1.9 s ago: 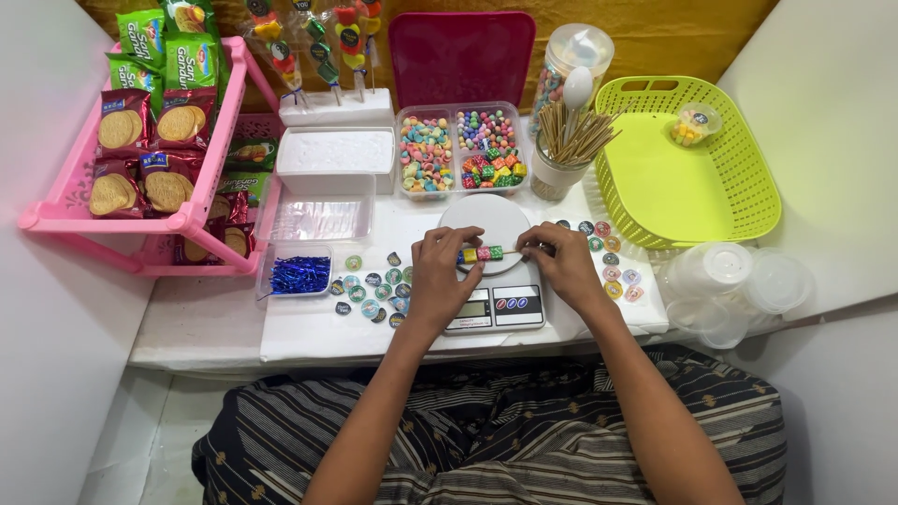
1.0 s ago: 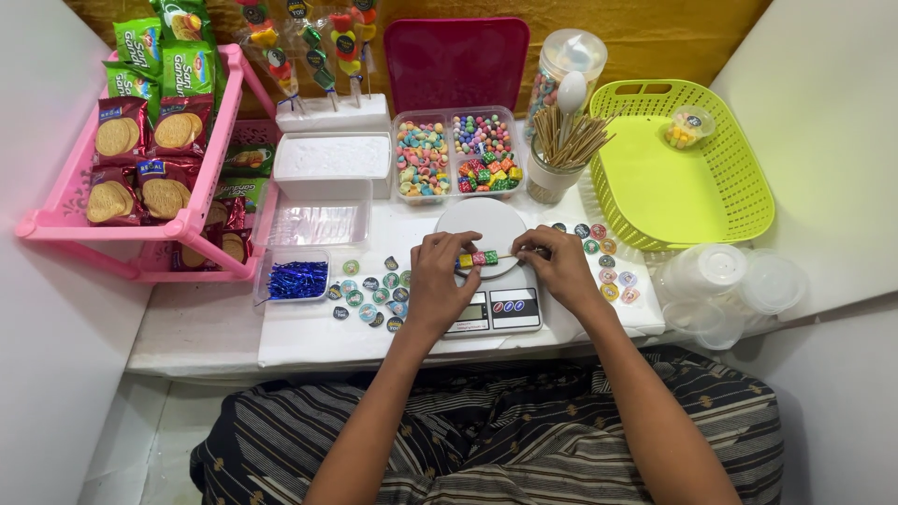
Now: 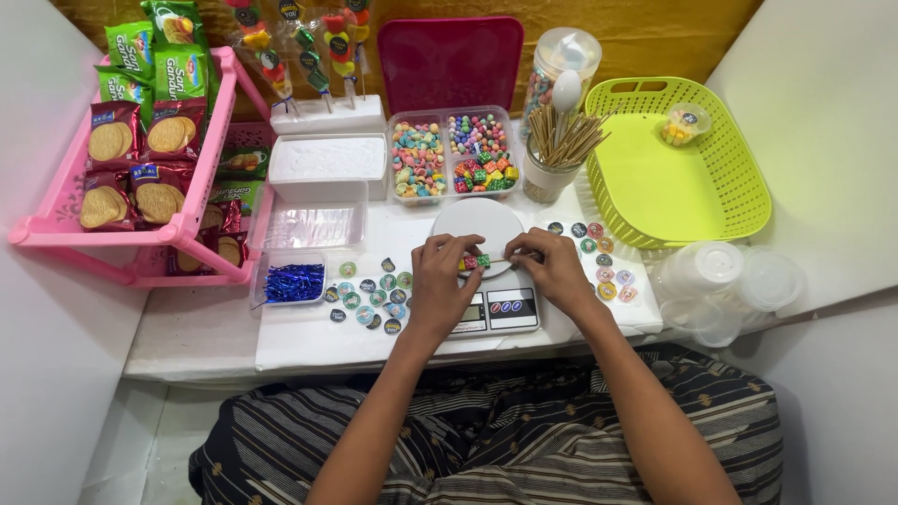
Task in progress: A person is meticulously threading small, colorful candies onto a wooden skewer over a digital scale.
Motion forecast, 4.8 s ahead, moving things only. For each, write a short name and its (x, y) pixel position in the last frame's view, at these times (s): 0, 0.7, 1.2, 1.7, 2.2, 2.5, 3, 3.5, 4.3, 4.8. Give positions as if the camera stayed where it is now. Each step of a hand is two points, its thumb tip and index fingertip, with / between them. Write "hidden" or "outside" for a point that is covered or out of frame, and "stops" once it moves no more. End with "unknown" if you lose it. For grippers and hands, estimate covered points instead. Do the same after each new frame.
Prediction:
small clear plastic bag: hidden hidden hidden hidden hidden hidden hidden (331, 222) (319, 207) (294, 185)
left hand: (480, 268)/(481, 240) (476, 267)/(475, 231) (474, 269)/(467, 231) (460, 268)/(459, 227) (424, 240)/(427, 221) (353, 222)/(348, 204) (323, 241)/(316, 216) (309, 225)/(319, 218) (316, 212)/(314, 214) (296, 204)/(293, 193)

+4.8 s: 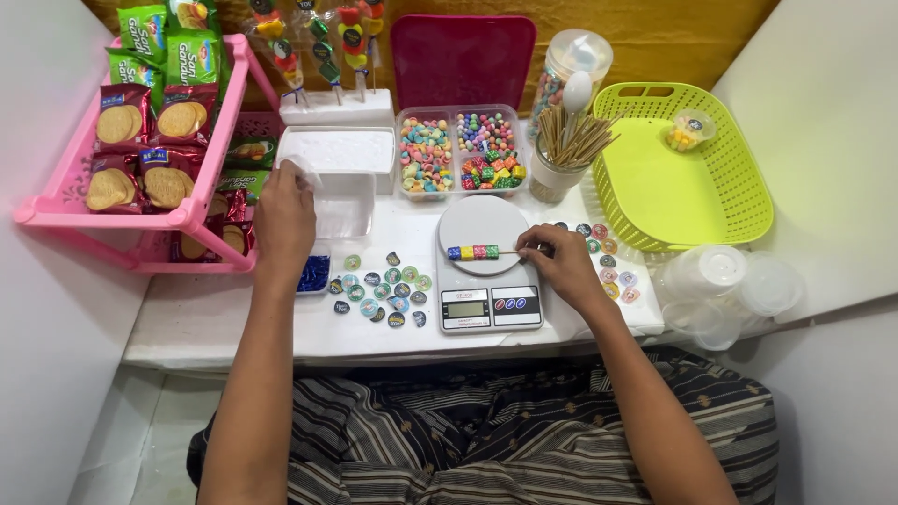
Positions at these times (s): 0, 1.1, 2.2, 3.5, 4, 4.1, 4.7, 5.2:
small clear plastic bag: (303, 175) (275, 157) (438, 271) (456, 267) (458, 268) (458, 268) (451, 258) (452, 253)
left hand: (304, 194)/(302, 183) (299, 179)/(301, 181) (431, 268)/(431, 268) (421, 261)/(425, 263) (428, 272)/(416, 241) (428, 273)/(412, 238) (409, 259)/(412, 256) (412, 262)/(412, 255)
right hand: (522, 255)/(517, 250) (522, 256)/(517, 250) (469, 294)/(461, 256) (493, 254)/(489, 260) (492, 251)/(490, 264) (493, 252)/(489, 265) (482, 264)/(487, 252) (486, 262)/(487, 260)

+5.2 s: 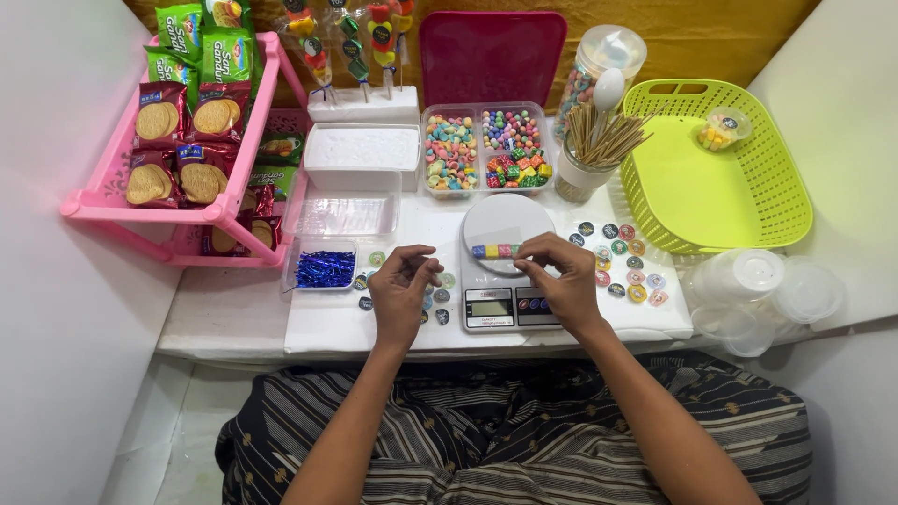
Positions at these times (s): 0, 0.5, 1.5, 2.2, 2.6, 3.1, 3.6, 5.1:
small clear plastic bag: (477, 250) (465, 261) (474, 255) (473, 250) (469, 254) (457, 248) (454, 244) (444, 268)
left hand: (437, 258)/(436, 251) (433, 256)/(434, 249) (444, 258)/(444, 260) (436, 259)/(437, 242) (439, 258)/(439, 246) (404, 242)/(417, 250) (417, 245)/(417, 237) (440, 280)/(443, 244)
right hand: (511, 260)/(513, 257) (502, 275)/(493, 249) (502, 277)/(485, 267) (516, 261)/(497, 235) (503, 272)/(482, 257) (515, 259)/(490, 241) (518, 255)/(494, 236) (550, 243)/(546, 234)

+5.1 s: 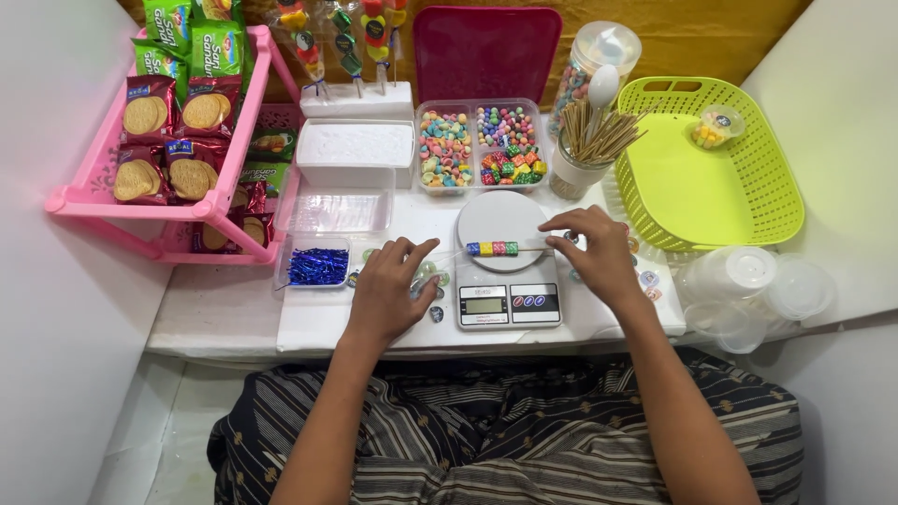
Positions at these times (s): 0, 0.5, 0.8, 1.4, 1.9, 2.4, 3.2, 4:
small clear plastic bag: (438, 265) (438, 262) (438, 262) (443, 261) (460, 258) (486, 252) (472, 243) (477, 241)
left hand: (434, 277)/(436, 241) (433, 282)/(429, 242) (434, 283)/(431, 241) (442, 287)/(440, 240) (456, 289)/(457, 237) (482, 279)/(494, 225) (428, 255)/(422, 239) (433, 252)/(436, 240)
right hand: (544, 239)/(540, 230) (556, 254)/(554, 249) (557, 251)/(556, 248) (561, 247)/(559, 243) (552, 248)/(550, 246) (548, 248)/(546, 246) (554, 246)/(552, 243) (568, 253)/(563, 246)

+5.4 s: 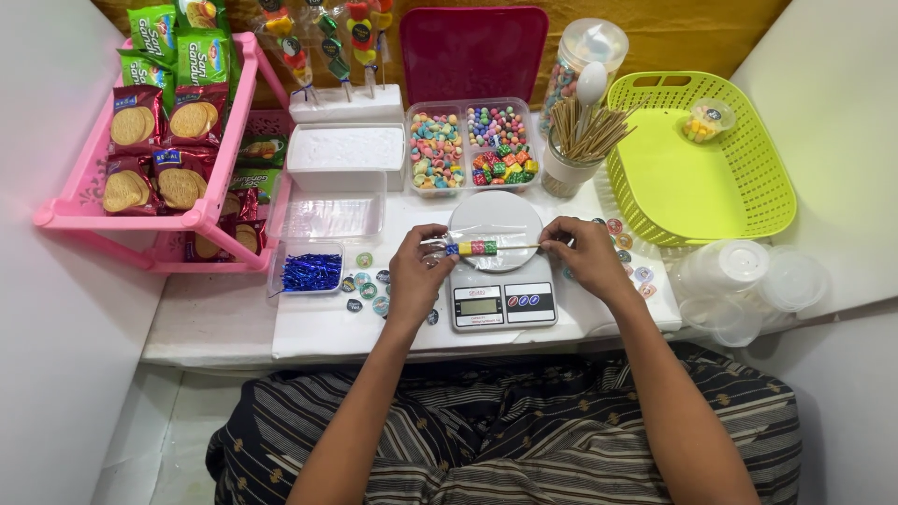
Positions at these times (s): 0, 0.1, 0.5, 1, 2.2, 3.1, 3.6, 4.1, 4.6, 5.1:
left hand: (456, 261)/(445, 230) (458, 262)/(448, 230) (460, 259)/(447, 230) (453, 252)/(446, 226) (459, 256)/(455, 225) (445, 256)/(445, 228) (451, 255)/(452, 225) (495, 279)/(502, 246) (491, 272)/(501, 248) (493, 260)/(496, 253)
right hand: (545, 248)/(542, 245) (543, 249)/(542, 245) (538, 248)/(536, 245) (540, 249)/(540, 245) (539, 248)/(541, 245) (539, 247)/(541, 244) (543, 239)/(545, 236) (511, 271)/(507, 252) (517, 256)/(517, 256) (516, 251)/(521, 254)

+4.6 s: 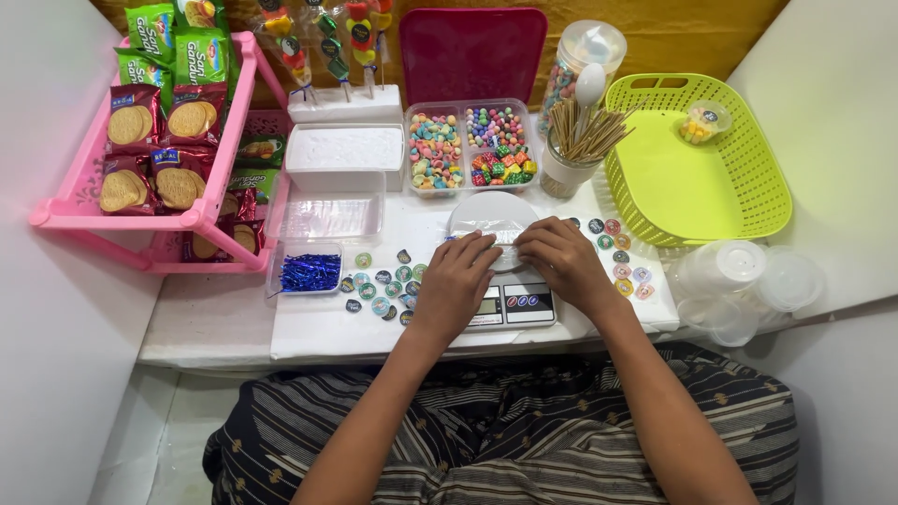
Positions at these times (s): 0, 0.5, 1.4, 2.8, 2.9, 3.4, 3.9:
small clear plastic bag: (494, 240) (497, 243) (489, 239) (459, 233) (459, 232) hidden hidden
right hand: (517, 255)/(518, 255) (517, 250)/(521, 252) (503, 235)/(503, 233) (503, 251)/(501, 249) (503, 249)/(499, 244) (502, 252)/(499, 244) (501, 249)/(497, 251)

